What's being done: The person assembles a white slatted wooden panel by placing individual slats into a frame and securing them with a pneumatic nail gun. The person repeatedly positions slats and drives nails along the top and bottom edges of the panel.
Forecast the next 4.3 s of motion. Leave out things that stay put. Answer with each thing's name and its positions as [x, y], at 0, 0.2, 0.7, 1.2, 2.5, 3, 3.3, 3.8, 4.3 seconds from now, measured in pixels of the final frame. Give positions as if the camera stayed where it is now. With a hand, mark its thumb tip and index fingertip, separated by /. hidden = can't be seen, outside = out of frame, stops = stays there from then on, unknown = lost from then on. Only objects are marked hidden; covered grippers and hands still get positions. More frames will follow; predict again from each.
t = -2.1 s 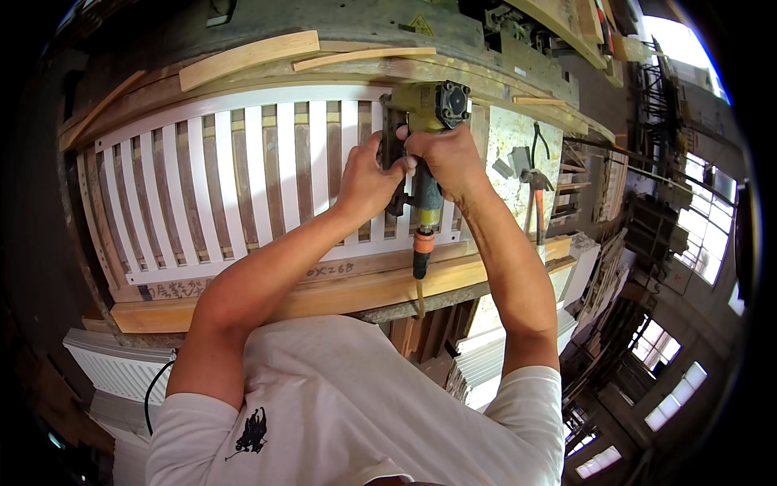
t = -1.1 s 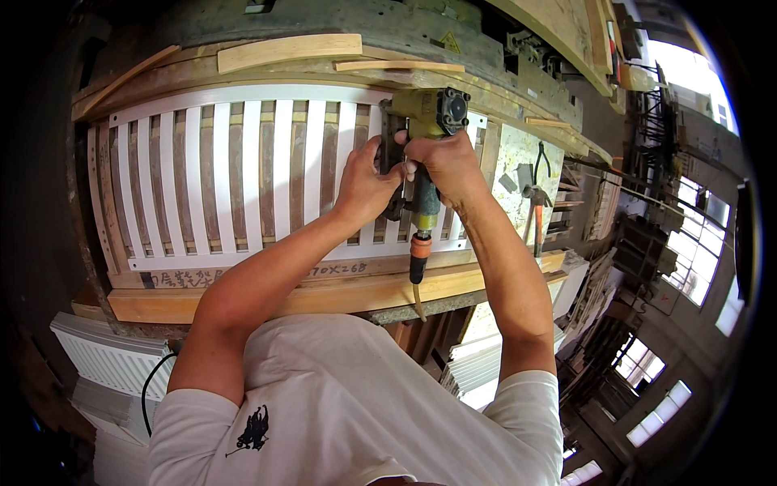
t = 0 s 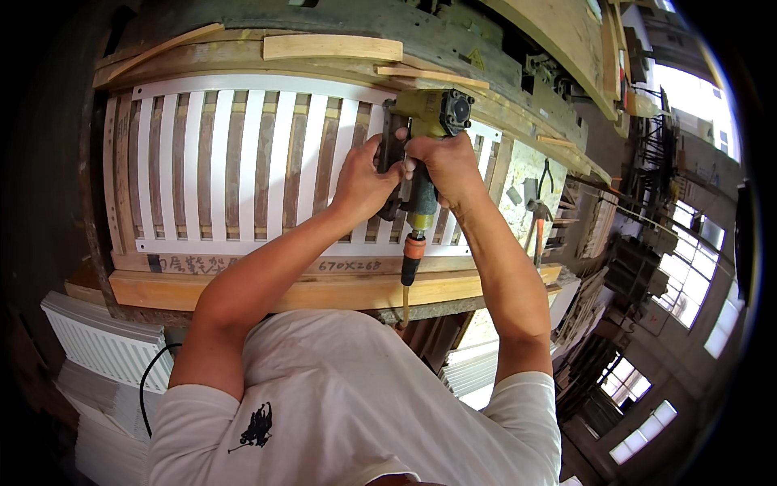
green pneumatic nail gun: [422, 146] [422, 146] [403, 136] [397, 134] [449, 211] [383, 141] [369, 130] [365, 129] [336, 123]
left hand: [408, 164]/[397, 153] [408, 163]/[396, 152] [390, 158]/[379, 145] [381, 156]/[373, 141] [417, 240]/[388, 179] [365, 164]/[360, 141] [352, 153]/[342, 139] [347, 154]/[341, 143] [331, 149]/[320, 130]
right hand: [410, 146]/[404, 138] [409, 147]/[402, 139] [387, 139]/[380, 130] [375, 139]/[370, 131] [464, 212]/[449, 193] [361, 136]/[362, 141] [347, 132]/[343, 125] [341, 133]/[339, 125] [311, 131]/[308, 122]

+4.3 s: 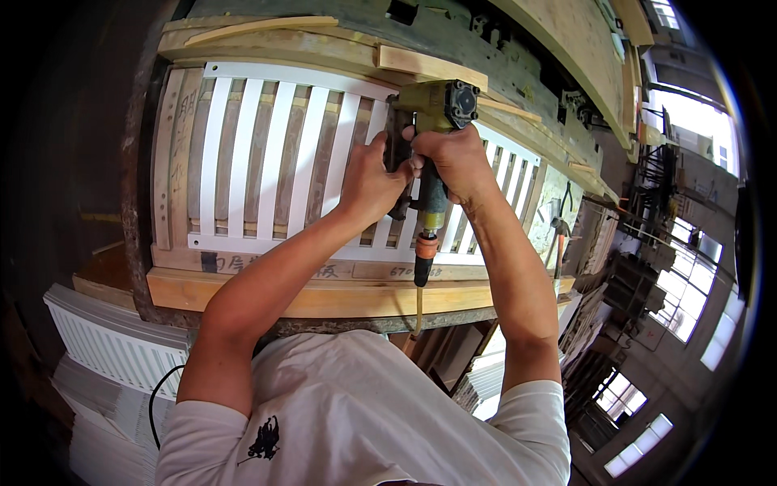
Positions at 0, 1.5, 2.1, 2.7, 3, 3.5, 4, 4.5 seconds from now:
green pneumatic nail gun: [430, 139] [373, 114] [344, 104] [337, 101] [312, 91] [303, 91] [278, 82] [271, 80]
left hand: [417, 162]/[405, 143] [362, 142]/[356, 126] [340, 133]/[329, 117] [335, 133]/[325, 113] [316, 121]/[300, 103] [311, 123]/[293, 105] [288, 116]/[271, 99] [282, 114]/[267, 103]
right hand: [415, 143]/[408, 134] [348, 121]/[346, 116] [316, 108]/[317, 107] [306, 105]/[310, 111] [285, 101]/[284, 99] [273, 106]/[275, 103] [249, 96]/[254, 97] [236, 93]/[249, 97]

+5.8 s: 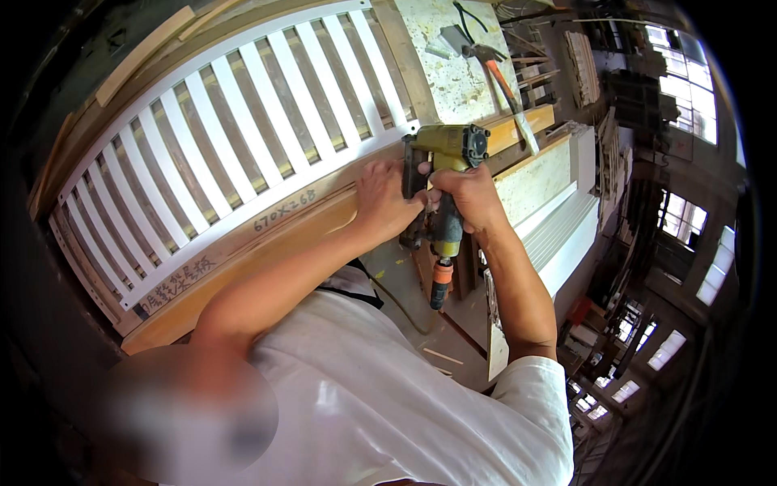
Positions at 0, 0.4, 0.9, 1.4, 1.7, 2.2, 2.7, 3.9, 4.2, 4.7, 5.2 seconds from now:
green pneumatic nail gun: [442, 180] [449, 159] [449, 158] [431, 164] [428, 165] [411, 171] [401, 177] [358, 194] [335, 205] [309, 216] [285, 229]
left hand: [421, 191]/[405, 161] [432, 175]/[418, 156] [427, 170]/[423, 154] [407, 180]/[396, 158] [409, 181]/[396, 159] [393, 189]/[381, 171] [389, 196]/[367, 172] [346, 218]/[324, 192] [327, 229]/[305, 202] [307, 240]/[286, 215] [284, 249]/[266, 229]
right hand: [430, 176]/[425, 167] [441, 157]/[436, 151] [439, 153]/[437, 149] [424, 168]/[413, 158] [419, 170]/[410, 158] [399, 176]/[393, 169] [387, 184]/[380, 173] [339, 207]/[330, 196] [315, 219]/[308, 211] [289, 233]/[282, 223] [266, 247]/[259, 239]

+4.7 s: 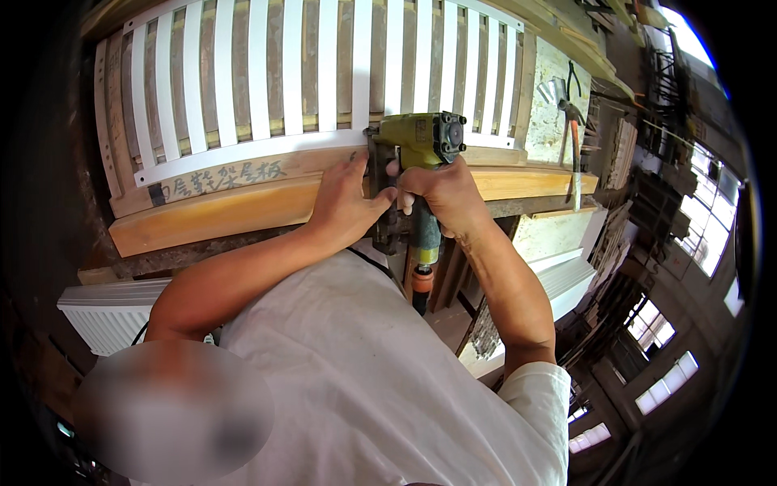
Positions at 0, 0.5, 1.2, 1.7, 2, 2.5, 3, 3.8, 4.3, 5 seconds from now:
green pneumatic nail gun: [418, 173] [394, 173] [354, 174] [323, 175] [319, 175] [287, 175] [279, 174] [246, 171] [216, 172] [185, 171]
left hand: [396, 193]/[380, 161] [372, 192]/[359, 165] [334, 198]/[319, 168] [308, 200]/[290, 170] [304, 201]/[287, 170] [278, 201]/[259, 172] [275, 202]/[253, 175] [254, 201]/[226, 173] [231, 201]/[202, 176] [207, 200]/[180, 180]
right hand: [404, 178]/[400, 166] [377, 181]/[371, 169] [329, 183]/[324, 171] [296, 188]/[290, 176] [290, 189]/[285, 177] [256, 191]/[254, 182] [248, 193]/[246, 184] [218, 193]/[220, 190] [193, 196]/[195, 190] [166, 199]/[168, 193]

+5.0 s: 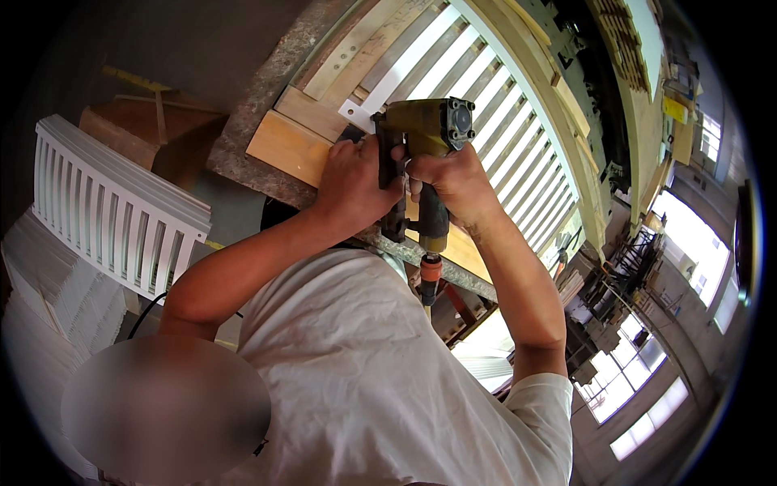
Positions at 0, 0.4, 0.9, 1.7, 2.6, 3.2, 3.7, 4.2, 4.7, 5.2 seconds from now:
green pneumatic nail gun: [426, 159] [420, 155] [431, 163] [543, 259] [548, 270] stops
white slatted panel: [475, 112] [475, 112] [475, 112] [475, 112] [478, 136] [524, 186] [514, 181] [531, 143] [102, 216] [102, 221]
left hand: [396, 184]/[387, 149] [396, 182]/[382, 147] [387, 176]/[377, 139] [423, 167]/[430, 138] [526, 117]/[527, 96] [476, 134]/[456, 88] [433, 126]/[389, 69] unknown
right hand: [412, 168]/[405, 161] [406, 162]/[402, 155] [417, 165]/[411, 154] [533, 259]/[542, 260] [554, 234]/[570, 232] [599, 254]/[596, 249] [589, 261]/[595, 257] [641, 249]/[632, 236] [191, 195]/[197, 178] [180, 206]/[184, 189]

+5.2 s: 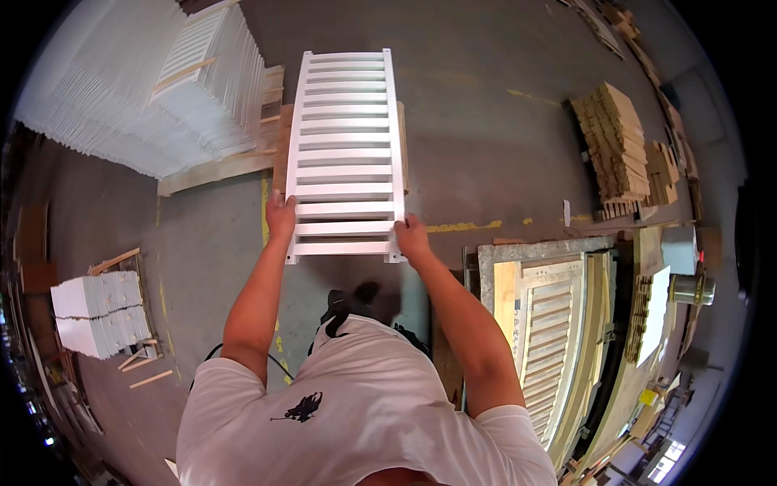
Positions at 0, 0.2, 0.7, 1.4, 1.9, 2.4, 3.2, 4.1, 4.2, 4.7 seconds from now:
white slatted panel: [346, 148] [363, 141] [398, 122] stops
long white rail: hidden hidden hidden outside outside [549, 472] [600, 361] stops
long white rail: hidden hidden hidden outside outside outside [557, 466] [507, 380] stops
left hand: [297, 196]/[286, 193] [327, 184]/[306, 166] [516, 323]/[527, 315] [518, 419]/[525, 418] outside [533, 445]/[540, 439] [599, 335]/[608, 333] [505, 378]/[509, 374] stops
right hand: [399, 227]/[404, 224] [396, 252]/[409, 237] [503, 416]/[520, 416] outside outside outside [493, 478]/[494, 478] [562, 405]/[569, 402] [611, 383]/[605, 381] [636, 358]/[623, 356]

